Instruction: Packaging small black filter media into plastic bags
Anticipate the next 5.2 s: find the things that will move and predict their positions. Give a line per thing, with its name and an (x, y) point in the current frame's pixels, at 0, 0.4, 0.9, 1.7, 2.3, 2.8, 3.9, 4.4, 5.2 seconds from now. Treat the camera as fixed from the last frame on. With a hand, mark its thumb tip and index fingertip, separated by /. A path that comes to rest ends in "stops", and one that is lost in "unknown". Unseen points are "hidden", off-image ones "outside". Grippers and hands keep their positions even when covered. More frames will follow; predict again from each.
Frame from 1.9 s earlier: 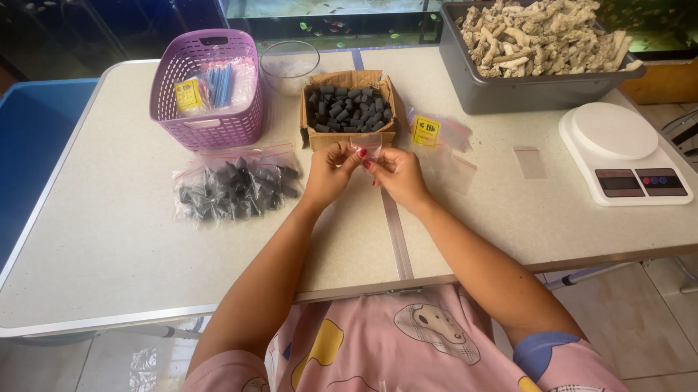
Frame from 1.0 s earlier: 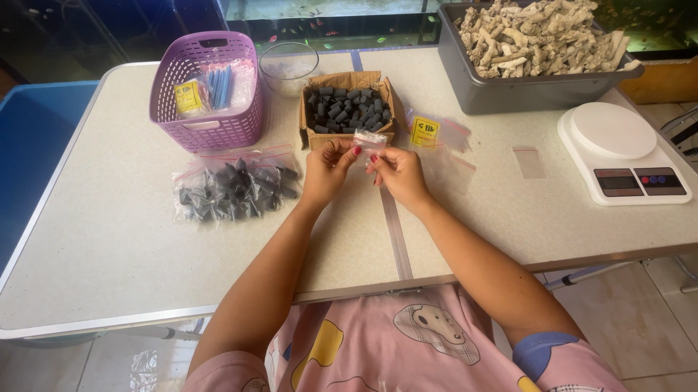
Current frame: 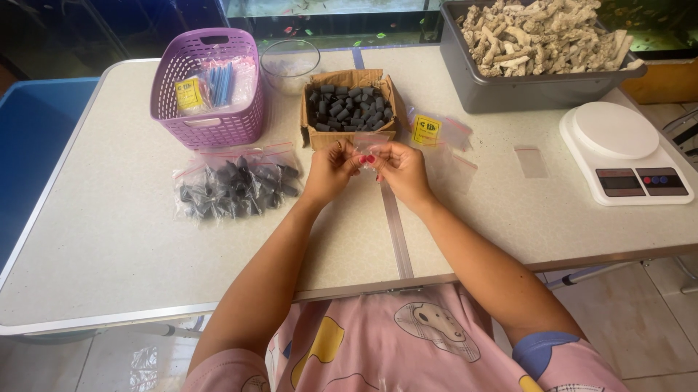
small clear zip bag: (370, 151) (372, 149) (365, 161) (365, 173) (360, 164) (365, 163) (369, 177) (372, 161) (372, 157)
left hand: (366, 156)/(360, 159) (370, 149)/(365, 148) (364, 151)/(358, 149) (373, 154)/(371, 152) (372, 154)/(354, 155) (366, 152)/(364, 154) (376, 165)/(362, 164) (379, 168)/(370, 164) (370, 165)/(363, 165)
right hand: (367, 155)/(368, 149) (372, 152)/(370, 160) (364, 159)/(365, 158) (368, 162)/(371, 162) (365, 157)/(364, 151) (368, 155)/(369, 145) (372, 152)/(369, 158) (384, 149)/(377, 151) (382, 145)/(383, 158)

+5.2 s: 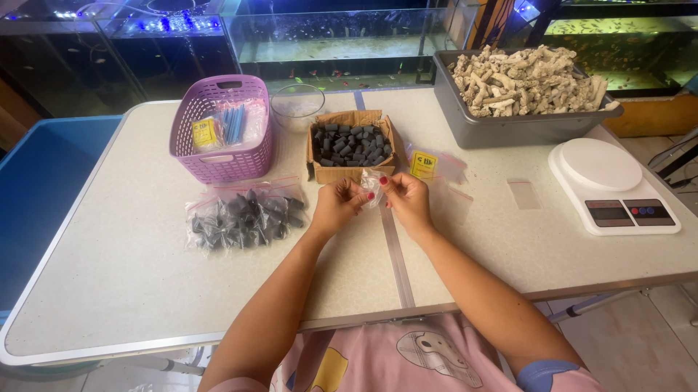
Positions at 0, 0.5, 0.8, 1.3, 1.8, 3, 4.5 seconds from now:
right hand: (382, 176)/(383, 188) (374, 187)/(373, 191) (377, 183)/(377, 188) (374, 184)/(377, 193) (376, 188)/(378, 188) (370, 195)/(372, 194) (363, 200)/(368, 191)

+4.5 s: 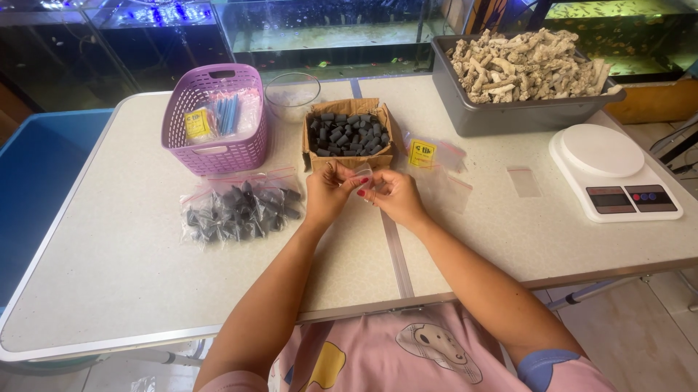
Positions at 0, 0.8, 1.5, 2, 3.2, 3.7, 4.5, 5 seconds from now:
small clear zip bag: (363, 177) (370, 179) (369, 184) (378, 186) (365, 190) (363, 185) stops
left hand: (369, 179)/(356, 177) (368, 179)/(362, 174) (364, 181)/(359, 179) (376, 208)/(372, 166) (377, 198)/(364, 182) (376, 195)/(362, 179) (376, 188)/(364, 168) (377, 192)/(367, 173)
right hand: (359, 192)/(365, 183) (360, 190)/(366, 190) (373, 181)/(370, 178) (375, 178)/(377, 174) (381, 135)/(375, 122) (369, 132)/(363, 125) (372, 171)/(377, 162) (371, 176)/(372, 170)

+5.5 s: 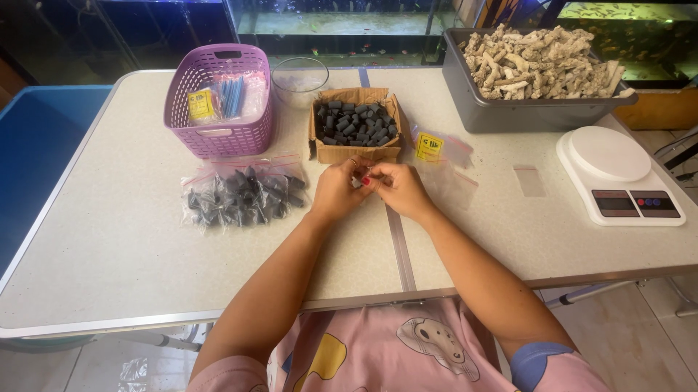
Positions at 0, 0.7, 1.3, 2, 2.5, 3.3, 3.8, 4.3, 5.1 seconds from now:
small clear zip bag: (361, 179) (376, 167) (378, 167) (367, 174) (365, 166) (368, 171) stops
left hand: (377, 186)/(371, 167) (378, 186)/(369, 178) (368, 174)/(369, 174) (375, 168)/(372, 165) (361, 156)/(360, 155) (362, 160)/(360, 159) (359, 159)/(357, 160) (366, 164)/(363, 163) (366, 166)/(365, 167)
right hand: (362, 177)/(363, 176) (378, 165)/(384, 163) (384, 157)/(388, 149) (373, 167)/(375, 149) (368, 173)/(370, 174) (377, 160)/(378, 155) (377, 162)/(378, 158) stops

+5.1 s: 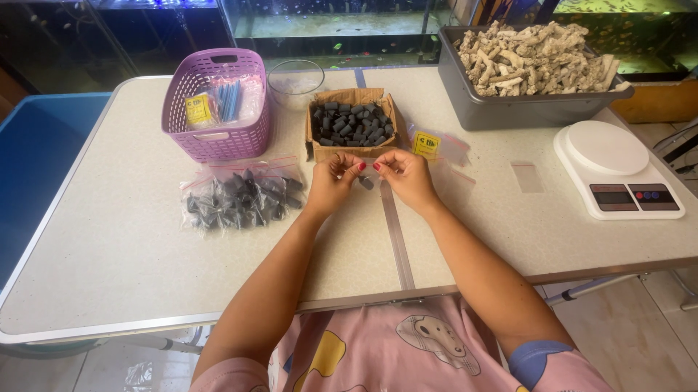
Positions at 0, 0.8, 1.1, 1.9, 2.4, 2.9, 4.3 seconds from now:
small clear zip bag: (368, 174) (366, 175) (367, 176) (366, 173) (359, 163) (162, 171) (178, 204)
black filter media pellet: (366, 183) (366, 183) (367, 185) (365, 182) (355, 176) hidden (171, 212)
left hand: (367, 166)/(365, 167) (366, 167)/(365, 168) (370, 168)/(368, 170) (367, 162)/(364, 164) (350, 149)/(350, 155) (142, 166)/(143, 169) (233, 125)/(227, 120)
right hand: (374, 164)/(375, 161) (371, 168)/(371, 166) (368, 169)/(369, 166) (366, 166)/(369, 162) (358, 180)/(355, 176) (359, 185)/(357, 182) (437, 169)/(435, 169)

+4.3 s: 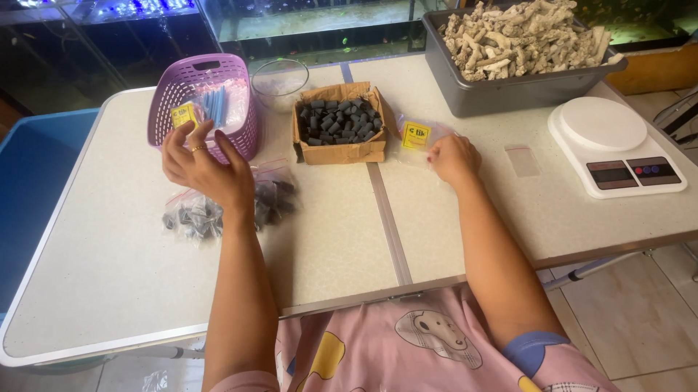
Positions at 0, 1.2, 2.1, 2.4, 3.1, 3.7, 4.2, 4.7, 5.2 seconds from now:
small clear zip bag: (438, 169) (355, 175) (351, 179) (347, 171) (346, 161) (349, 168) (355, 175) (353, 156) (350, 170)
left hand: (218, 131)/(212, 127) (352, 164)/(346, 160) (348, 162)/(345, 165) (348, 160)/(338, 152) (355, 169)/(349, 176) (356, 173)/(347, 179) (358, 174)/(350, 177) (359, 168)/(355, 170) (353, 165)/(346, 166)
right hand: (430, 157)/(429, 157) (348, 176)/(350, 170) (349, 188)/(355, 191) (355, 174)/(357, 176) (357, 169)/(359, 169) (356, 169)/(358, 170) (356, 165)/(360, 158) (360, 167)/(364, 163) (352, 170)/(355, 163)

